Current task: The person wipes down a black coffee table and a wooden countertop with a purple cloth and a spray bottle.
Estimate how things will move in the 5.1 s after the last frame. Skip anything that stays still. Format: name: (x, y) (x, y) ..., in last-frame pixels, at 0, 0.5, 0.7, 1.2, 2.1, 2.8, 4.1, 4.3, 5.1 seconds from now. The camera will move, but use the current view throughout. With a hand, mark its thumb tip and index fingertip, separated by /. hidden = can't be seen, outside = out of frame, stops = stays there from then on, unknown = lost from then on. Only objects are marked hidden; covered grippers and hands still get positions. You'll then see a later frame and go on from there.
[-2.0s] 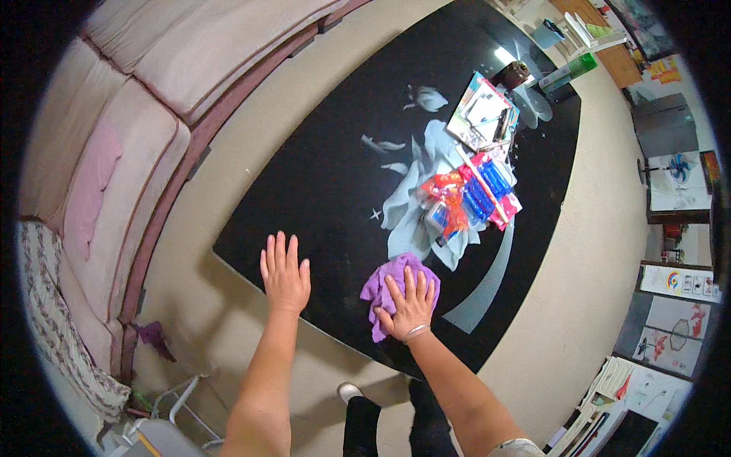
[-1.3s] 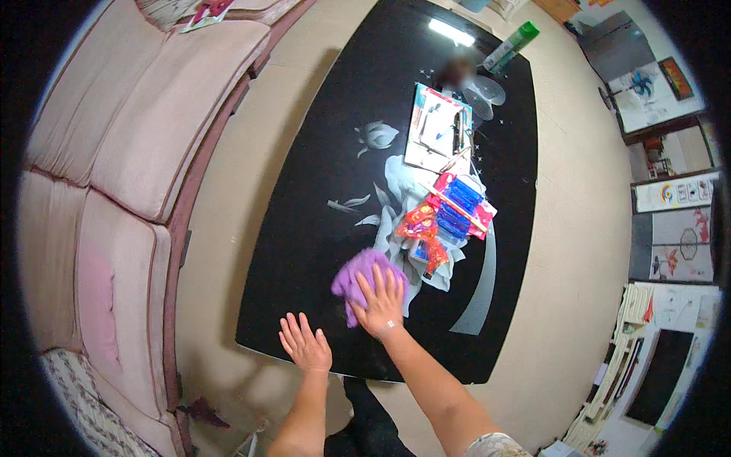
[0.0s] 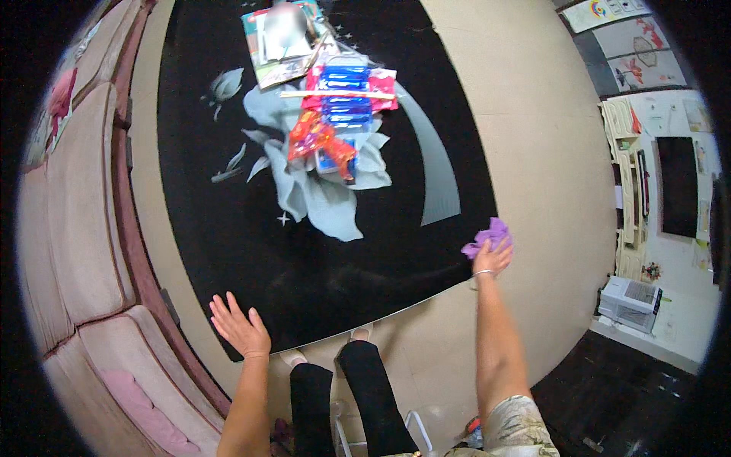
purple cloth: (488, 239) (483, 244) (392, 228) (316, 320) (257, 151) (261, 301) (191, 195) (234, 330) (228, 70)
left hand: (248, 309)/(226, 293) (251, 312)/(227, 296) (251, 313)/(228, 297) (248, 316)/(237, 295) (212, 215)/(202, 184) (188, 182)/(194, 154) (195, 119)/(203, 95) (195, 121)/(203, 95) (191, 41)/(204, 25)
right hand: (480, 244)/(501, 241) (464, 248)/(490, 236) (368, 246)/(389, 216) (298, 337)/(307, 312) (236, 168)/(256, 132) (233, 295)/(262, 284) (170, 203)/(187, 183) (214, 323)/(231, 323) (206, 68)/(235, 55)

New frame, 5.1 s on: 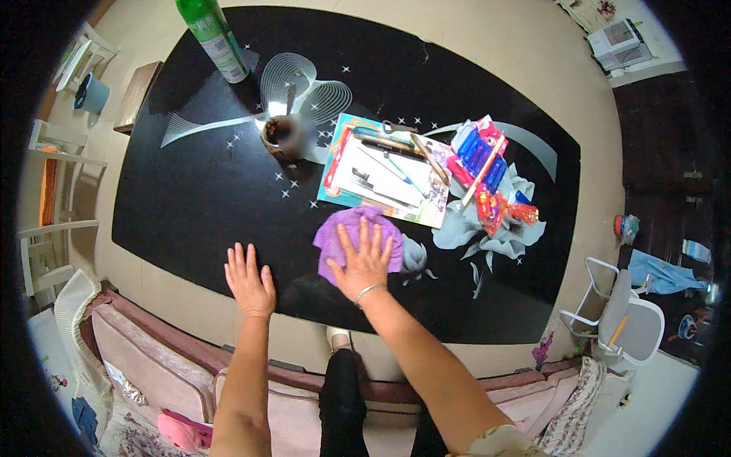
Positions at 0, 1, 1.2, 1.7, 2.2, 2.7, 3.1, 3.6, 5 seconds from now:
purple cloth: (358, 241) (431, 302) (361, 269) (317, 315) (245, 173) (250, 279) (218, 140) (201, 190) (148, 185)
left hand: (263, 267)/(249, 246) (265, 273)/(250, 251) (268, 276)/(253, 253) (180, 235)/(177, 212) (179, 235)/(174, 210) (181, 237)/(176, 212) (186, 237)/(182, 212) (142, 207)/(135, 185) (124, 200)/(134, 194)
right hand: (332, 263)/(342, 227) (405, 310)/(428, 288) (339, 285)/(355, 258) (299, 330)/(306, 304) (228, 192)/(237, 159) (239, 297)/(236, 269) (199, 163)/(209, 131) (187, 203)/(200, 173) (138, 203)/(139, 174)

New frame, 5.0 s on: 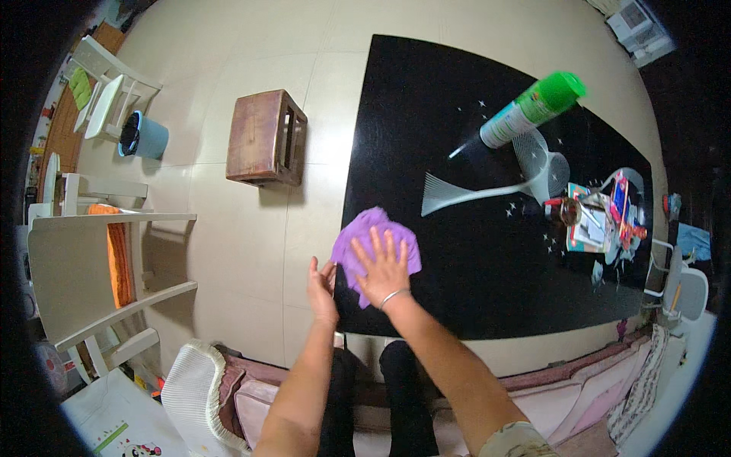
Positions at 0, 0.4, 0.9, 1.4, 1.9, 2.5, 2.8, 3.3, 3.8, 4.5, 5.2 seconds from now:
purple cloth: (375, 251) (442, 328) (399, 247) (366, 282) (488, 246) (501, 199) (502, 201) (500, 192) (458, 177) (490, 226) hidden
green-capped spray can: (531, 110) (531, 110) (531, 110) (531, 110) (531, 110) (531, 110) (531, 110) (470, 68) (455, 57) (497, 97) (497, 97)
left hand: (316, 271)/(319, 258) (327, 283)/(332, 273) (328, 290)/(326, 278) (300, 271)/(298, 261) (402, 229)/(394, 199) (400, 243)/(388, 213) (453, 221)/(439, 168) (453, 117)/(444, 103) (444, 110)/(433, 100) (456, 148)/(442, 126) (425, 190)/(426, 178)
right hand: (357, 273)/(355, 239) (429, 345)/(428, 328) (372, 268)/(379, 234) (352, 307)/(351, 276) (465, 245)/(489, 224) (476, 197)/(500, 181) (476, 197)/(499, 181) (477, 183)/(499, 167) (437, 190)/(444, 164) (464, 223)/(491, 209) unknown

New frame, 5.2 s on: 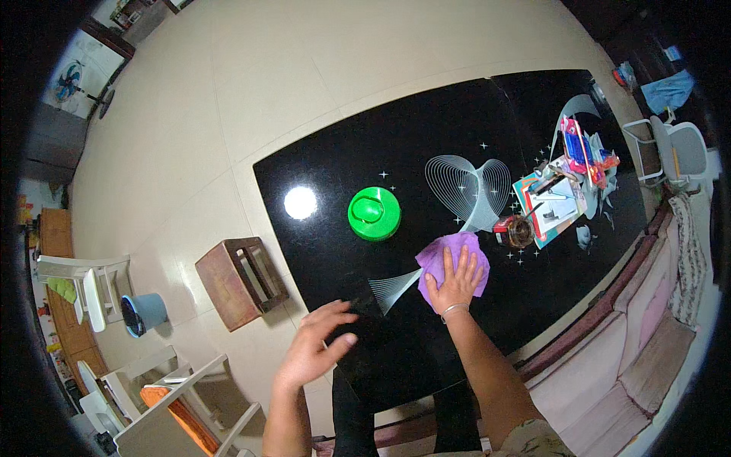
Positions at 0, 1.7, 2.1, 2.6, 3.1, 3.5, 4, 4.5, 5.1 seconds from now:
purple cloth: hidden (448, 265) (432, 212) (522, 305) (506, 283) (476, 177) (482, 230) (488, 210) (517, 298)
glass jar of dark sauce: (514, 231) (514, 231) (514, 231) (514, 231) (444, 238) (439, 247) (440, 244) (439, 244) (467, 223)
left hand: (358, 340)/(357, 320) (362, 303)/(364, 285) (381, 293)/(366, 270) (493, 259)/(476, 220) (440, 256)/(419, 228) (440, 267)/(415, 235) (441, 264)/(417, 235) (439, 262)/(415, 233) (462, 238)/(436, 214)

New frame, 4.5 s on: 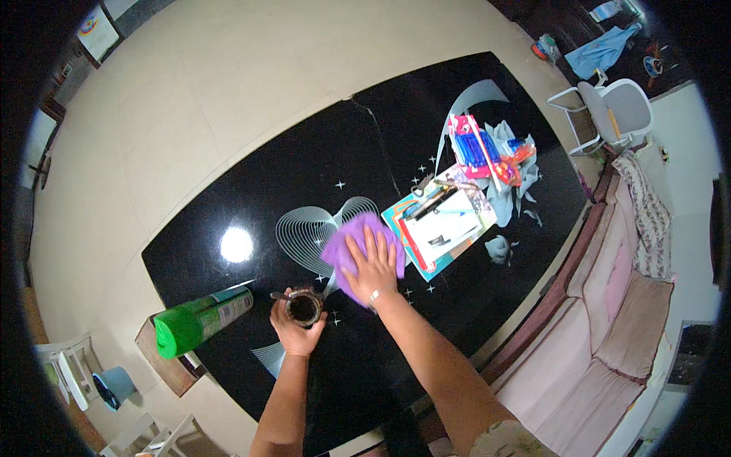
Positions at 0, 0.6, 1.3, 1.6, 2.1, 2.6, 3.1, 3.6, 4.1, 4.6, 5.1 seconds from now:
purple cloth: (363, 252) (428, 332) (429, 330) (429, 330) (430, 328) (296, 315) (294, 382) (279, 370) (187, 253) (76, 149) hidden
green-capped spray can: (203, 321) (203, 321) (203, 321) (210, 312) (298, 345) (228, 448) outside (153, 427) (83, 332) hidden hidden
glass jar of dark sauce: (303, 308) (327, 283) (364, 268) (364, 268) (364, 268) (364, 268) (364, 268) (364, 268) (364, 268) (364, 268) hidden
left hand: (323, 317)/(288, 295) (341, 288)/(303, 272) (271, 325)/(234, 321) (259, 300)/(246, 296) (329, 325)/(313, 310) (272, 418)/(241, 405) (244, 444)/(224, 424) (199, 429)/(183, 408) (137, 351)/(132, 341) (66, 229)/(68, 218) unknown
right hand: (348, 272)/(352, 241) (407, 350)/(418, 323) unknown

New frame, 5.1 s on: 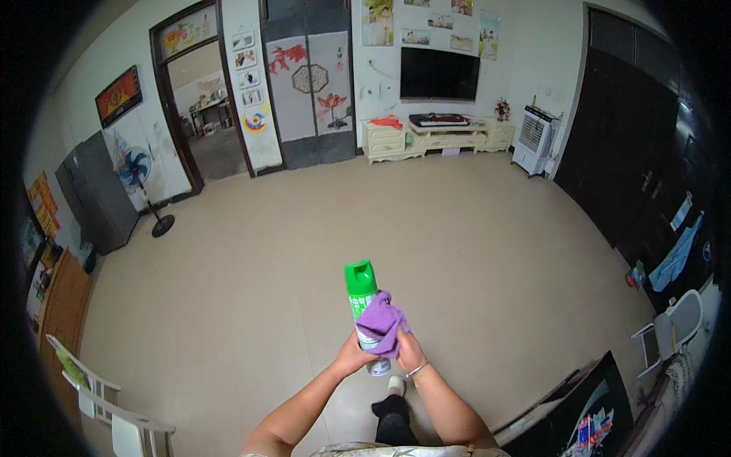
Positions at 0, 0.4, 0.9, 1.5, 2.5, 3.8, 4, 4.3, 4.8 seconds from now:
purple cloth: (383, 326) (413, 241) (435, 194) (446, 147) (424, 113) (405, 110) (404, 112) (399, 115) (369, 115)
green-capped spray can: (365, 311) (384, 222) (364, 169) (387, 135) (388, 100) (390, 112) stops
left hand: (385, 353)/(378, 331) (394, 257)/(387, 244) (378, 194)/(373, 191) (394, 152)/(389, 150) (393, 114)/(389, 111) (393, 124)/(388, 122) (392, 124)/(386, 122) (388, 122)/(386, 125) (363, 113)/(363, 116)
right hand: (399, 325)/(383, 317) (425, 232)/(410, 231) (441, 191)/(433, 193) (453, 145)/(445, 144) (428, 109)/(426, 111) (408, 108)/(405, 110) (408, 109)/(404, 111) (401, 112)/(396, 113) (370, 111)/(367, 114)

